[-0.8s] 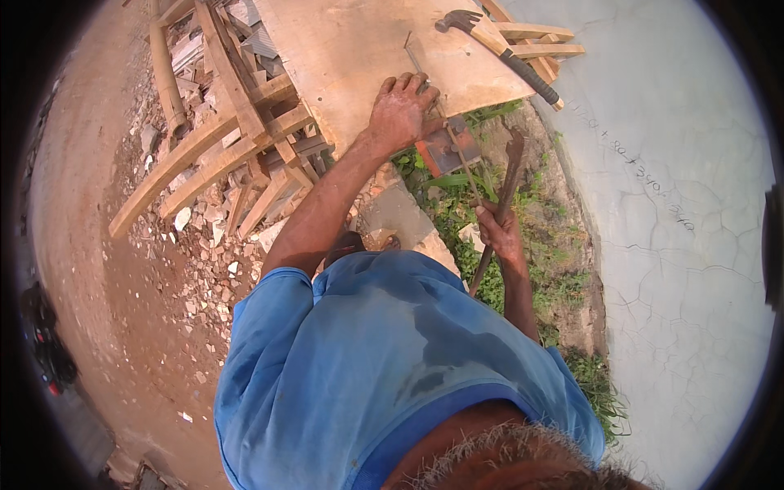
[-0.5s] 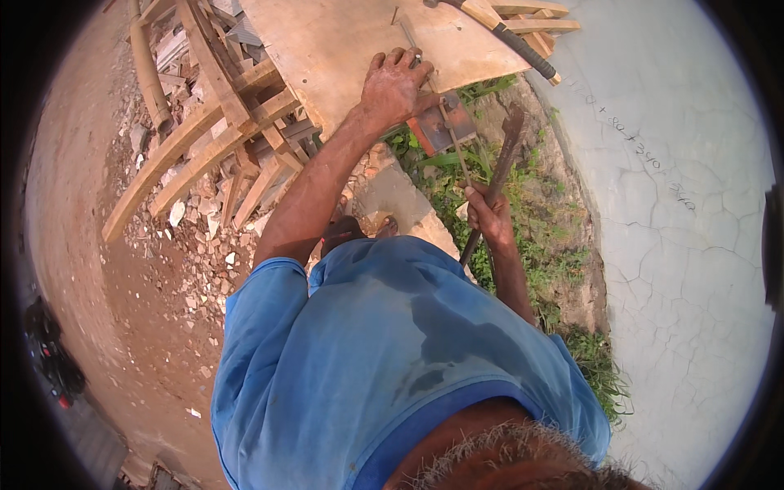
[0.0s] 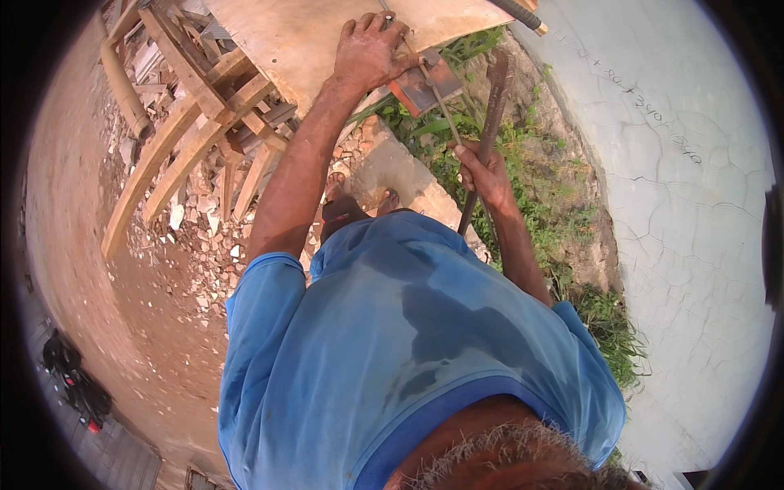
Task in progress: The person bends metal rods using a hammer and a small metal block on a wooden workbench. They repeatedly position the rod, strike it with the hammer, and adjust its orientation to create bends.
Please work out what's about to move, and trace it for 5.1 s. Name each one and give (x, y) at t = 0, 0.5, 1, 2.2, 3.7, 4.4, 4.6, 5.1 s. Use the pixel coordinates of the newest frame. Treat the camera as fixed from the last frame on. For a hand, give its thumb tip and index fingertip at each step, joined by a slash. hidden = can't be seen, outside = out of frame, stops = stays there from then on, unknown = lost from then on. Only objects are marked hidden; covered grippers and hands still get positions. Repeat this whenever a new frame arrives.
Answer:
thin metal rod: (441, 105) (440, 104) (439, 109) (442, 128) (403, 150) (373, 144) (361, 129) (357, 110)
rusty rebar bending bar: (485, 147) (484, 151) (479, 161) (529, 135) (501, 217) (472, 250) (453, 250) (433, 248)
left hand: (414, 58)/(402, 26) (415, 59)/(402, 30) (417, 60)/(406, 32) (413, 53)/(401, 26) (383, 190)/(382, 205) (358, 161)/(354, 174) (342, 140)/(339, 153) (331, 119)/(334, 125)
right hand: (459, 149)/(450, 148) (459, 154)/(453, 157) (454, 164)/(449, 166) (505, 127)/(511, 126) (474, 156)/(484, 181) (459, 164)/(469, 194) (450, 166)/(462, 187) (439, 158)/(447, 178)

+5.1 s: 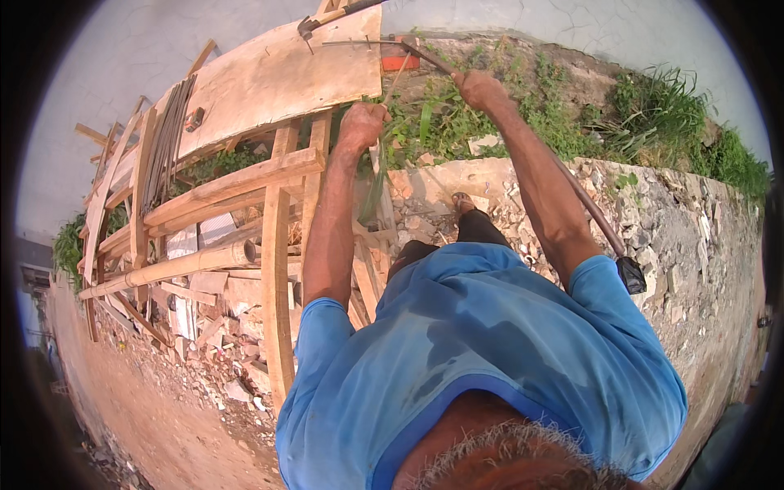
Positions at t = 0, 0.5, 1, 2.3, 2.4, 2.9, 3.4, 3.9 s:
thin metal rod: (391, 91) (399, 89) (389, 88) (435, 14) (430, 11) (407, 24) (403, 53) (406, 53)
rusty rebar bending bar: (514, 116) (508, 119) (505, 126) (464, 26) (461, 20) (434, 20) (421, 47) (426, 48)
left hand: (385, 108)/(388, 120) (389, 123)/(390, 133) (375, 117)/(374, 128) (364, 24)/(359, 18) (366, 29)/(361, 23) (343, 53)/(335, 51) (352, 86)/(345, 84) (355, 90)/(347, 86)
right hand: (452, 70)/(468, 85) (458, 83)/(471, 100) (450, 81)/(463, 95) (442, 24)/(432, 24) (441, 19)/(428, 21) (418, 26)/(411, 33) (413, 57)/(416, 61) (412, 54)/(419, 61)

